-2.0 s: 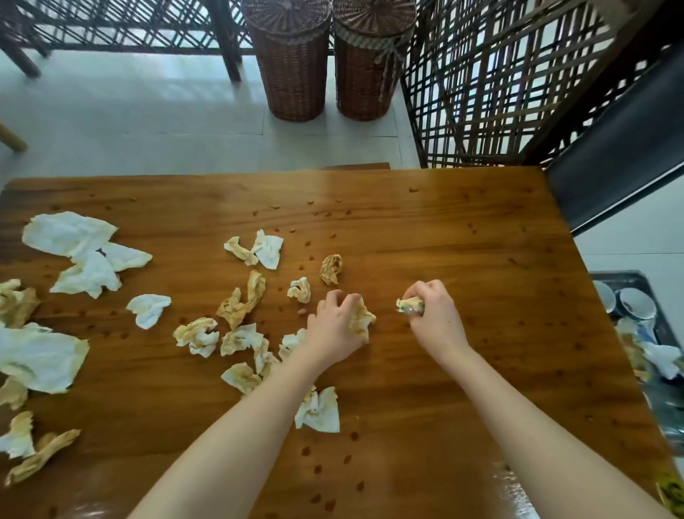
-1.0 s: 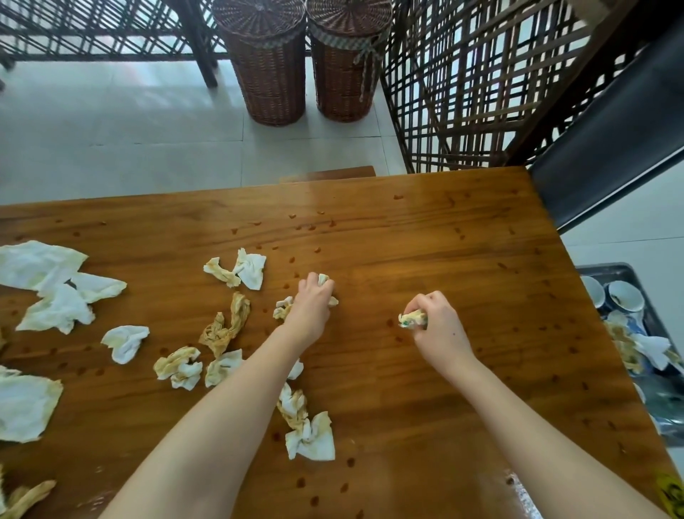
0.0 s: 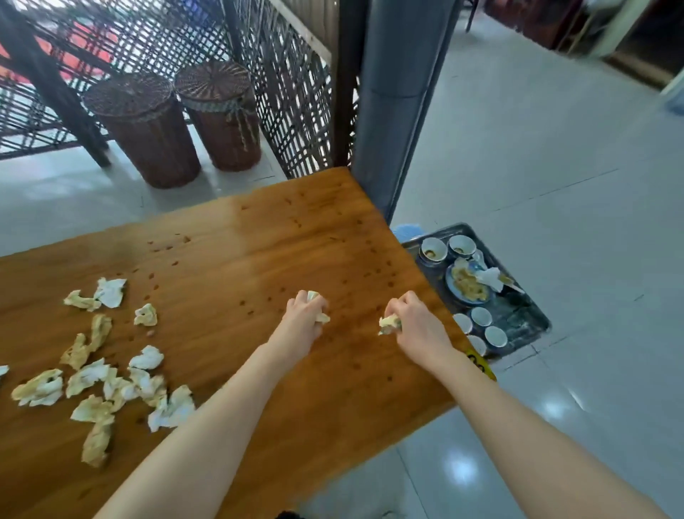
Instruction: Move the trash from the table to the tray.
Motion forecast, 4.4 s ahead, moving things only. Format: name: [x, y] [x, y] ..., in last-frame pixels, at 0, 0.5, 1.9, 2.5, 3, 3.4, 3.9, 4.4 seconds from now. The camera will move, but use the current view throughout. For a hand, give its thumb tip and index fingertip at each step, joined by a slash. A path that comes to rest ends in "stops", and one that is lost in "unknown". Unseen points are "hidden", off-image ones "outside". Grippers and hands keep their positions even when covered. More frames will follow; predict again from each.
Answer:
crumpled stained tissue wad: [389, 323] [492, 334] [494, 266] [504, 285] [504, 285] hidden hidden hidden
crumpled yellowish tissue: [321, 315] [411, 314] [456, 281] [437, 306] [437, 306] [437, 306] [437, 306] hidden
small brown tissue ball: [312, 295] [437, 295] [477, 244] [486, 242] [495, 239] hidden hidden hidden
left hand: [317, 319]/[327, 303] [438, 320]/[447, 304] [487, 256]/[482, 250] [481, 246]/[473, 239] [456, 229]/[451, 218] [420, 249]/[413, 235] [373, 299]/[358, 281] [223, 385]/[208, 364]
right hand: [396, 324]/[386, 320] [510, 335]/[500, 329] [513, 258]/[501, 251] [506, 237]/[495, 221] [497, 218]/[484, 200] [473, 229]/[457, 206] [430, 250]/[410, 229] [310, 316]/[291, 291]

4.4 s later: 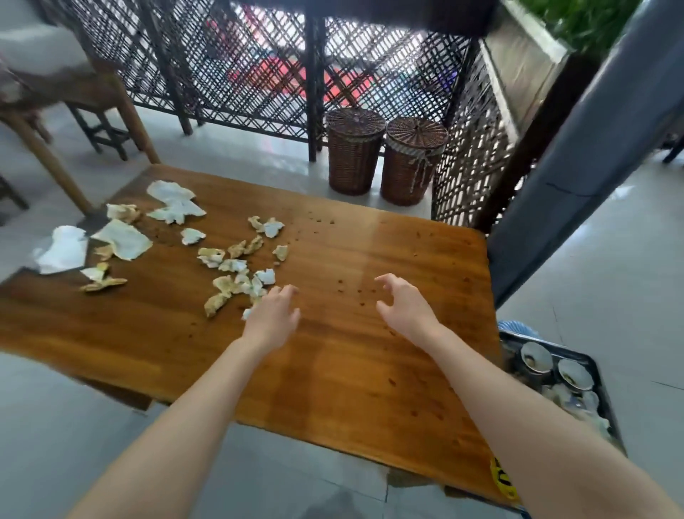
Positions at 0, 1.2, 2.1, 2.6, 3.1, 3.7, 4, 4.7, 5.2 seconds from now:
white tissue with brown end: [248, 312] [248, 312] [256, 285] [262, 287] [275, 269] [282, 277] [283, 283] [381, 352] [489, 435]
bunch of stained tissues: [230, 285] [230, 285] [230, 285] [230, 285] [235, 285] [226, 297] [234, 290] [340, 332] [447, 401]
left hand: [299, 303]/[298, 286] [180, 272]/[187, 261] [199, 260]/[209, 253] [204, 261]/[214, 255] [217, 304]/[245, 266] [216, 299]/[230, 286] [225, 290]/[237, 281] [330, 332]/[340, 323] [435, 393]/[451, 390]
right hand: [378, 301]/[375, 277] [257, 282]/[257, 263] [266, 300]/[257, 279] [269, 297]/[264, 284] [280, 280]/[277, 264] [284, 288]/[284, 271] [283, 294]/[285, 276] [382, 365]/[389, 342] [497, 461]/[497, 433]

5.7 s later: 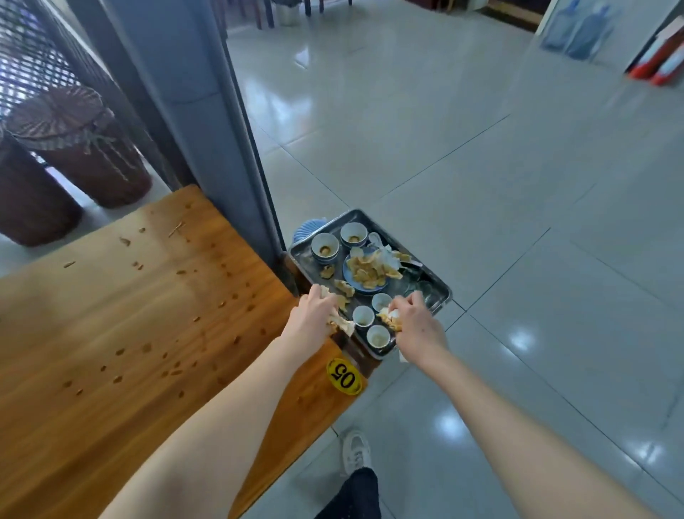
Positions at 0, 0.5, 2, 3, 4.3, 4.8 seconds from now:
white tissue with brown end: [391, 318] [411, 276] [373, 234] hidden hidden hidden
bunch of stained tissues: [340, 320] [367, 281] [361, 244] hidden hidden hidden
left hand: [327, 320]/[336, 304] [358, 286]/[364, 254] [347, 248]/[334, 235] [151, 465]/[122, 442] outside outside
right hand: [407, 329]/[392, 309] [424, 285]/[413, 269] [380, 231]/[367, 223] [221, 373]/[192, 364] outside outside

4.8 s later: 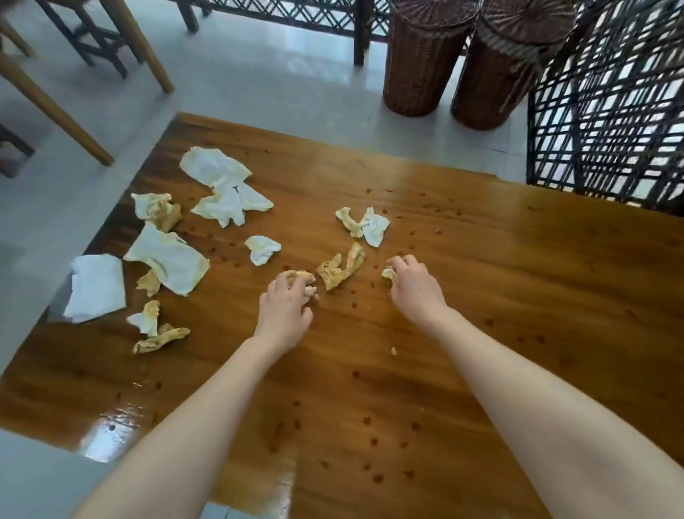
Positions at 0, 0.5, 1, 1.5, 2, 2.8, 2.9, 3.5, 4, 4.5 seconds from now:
brown and white tissue wad: [302, 282] [309, 291] [295, 282] [281, 265] [285, 260] [334, 227] [342, 227] [363, 242] [452, 332] outside
small stained tissue ball: [389, 274] [395, 275] [379, 259] hidden hidden hidden hidden hidden hidden hidden
crumpled white tissue: [374, 227] [374, 227] [374, 227] [374, 227] [374, 227] [361, 229] [366, 228] [426, 263] [513, 361] outside
stained tissue strip: [349, 222] [349, 222] [349, 222] [349, 222] [349, 222] [347, 223] [350, 223] [364, 222] [457, 302] [654, 492]
left hand: [307, 303]/[307, 274] [310, 293]/[314, 267] [295, 281]/[302, 268] [280, 265]/[285, 252] [287, 260]/[291, 249] [333, 230]/[342, 214] [341, 231]/[352, 210] [358, 245]/[370, 219] [451, 335]/[462, 316] outside
right hand: [398, 280]/[391, 259] [397, 276]/[394, 262] [380, 261]/[377, 249] [323, 280]/[334, 249] [353, 267]/[340, 248] [372, 233]/[360, 225] [378, 232]/[367, 222] [431, 273]/[422, 258] [523, 378]/[512, 353] outside

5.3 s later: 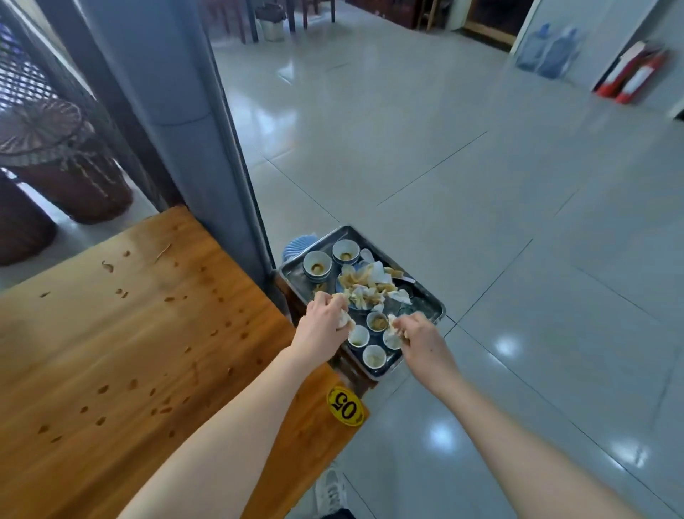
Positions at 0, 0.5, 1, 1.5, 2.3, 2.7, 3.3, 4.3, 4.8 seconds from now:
brown and white tissue wad: [344, 319] [353, 265] [360, 251] [357, 269] hidden hidden hidden hidden hidden
crumpled white tissue: [397, 325] [397, 263] [384, 247] [384, 252] hidden hidden hidden hidden hidden
left hand: [348, 322]/[345, 304] [357, 270]/[353, 256] [360, 251]/[356, 242] [354, 264]/[344, 247] [276, 319]/[267, 299] [185, 431]/[167, 404] outside outside outside
right hand: [409, 336]/[395, 327] [405, 263]/[395, 256] [389, 247]/[378, 241] [386, 260]/[375, 242] [334, 278]/[317, 265] [261, 345]/[237, 335] [102, 517]/outside outside outside

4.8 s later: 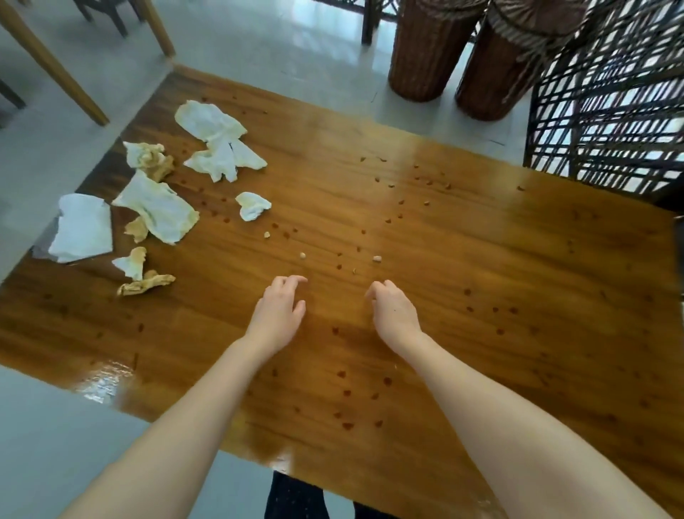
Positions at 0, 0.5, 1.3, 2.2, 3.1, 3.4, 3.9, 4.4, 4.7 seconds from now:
left hand: [304, 295]/[305, 274] [308, 269]/[314, 252] [291, 264]/[298, 248] [288, 261]/[295, 247] [290, 262]/[297, 250] [291, 270]/[299, 257] [300, 266]/[307, 246] [303, 261]/[318, 248] [286, 258]/[300, 241]
right hand: [381, 303]/[368, 297] [376, 305]/[369, 292] [357, 268]/[356, 261] [380, 260]/[373, 260] [376, 261]/[372, 262] [378, 270]/[374, 274] [379, 292]/[374, 298] [367, 289]/[362, 295] [359, 286]/[354, 289]

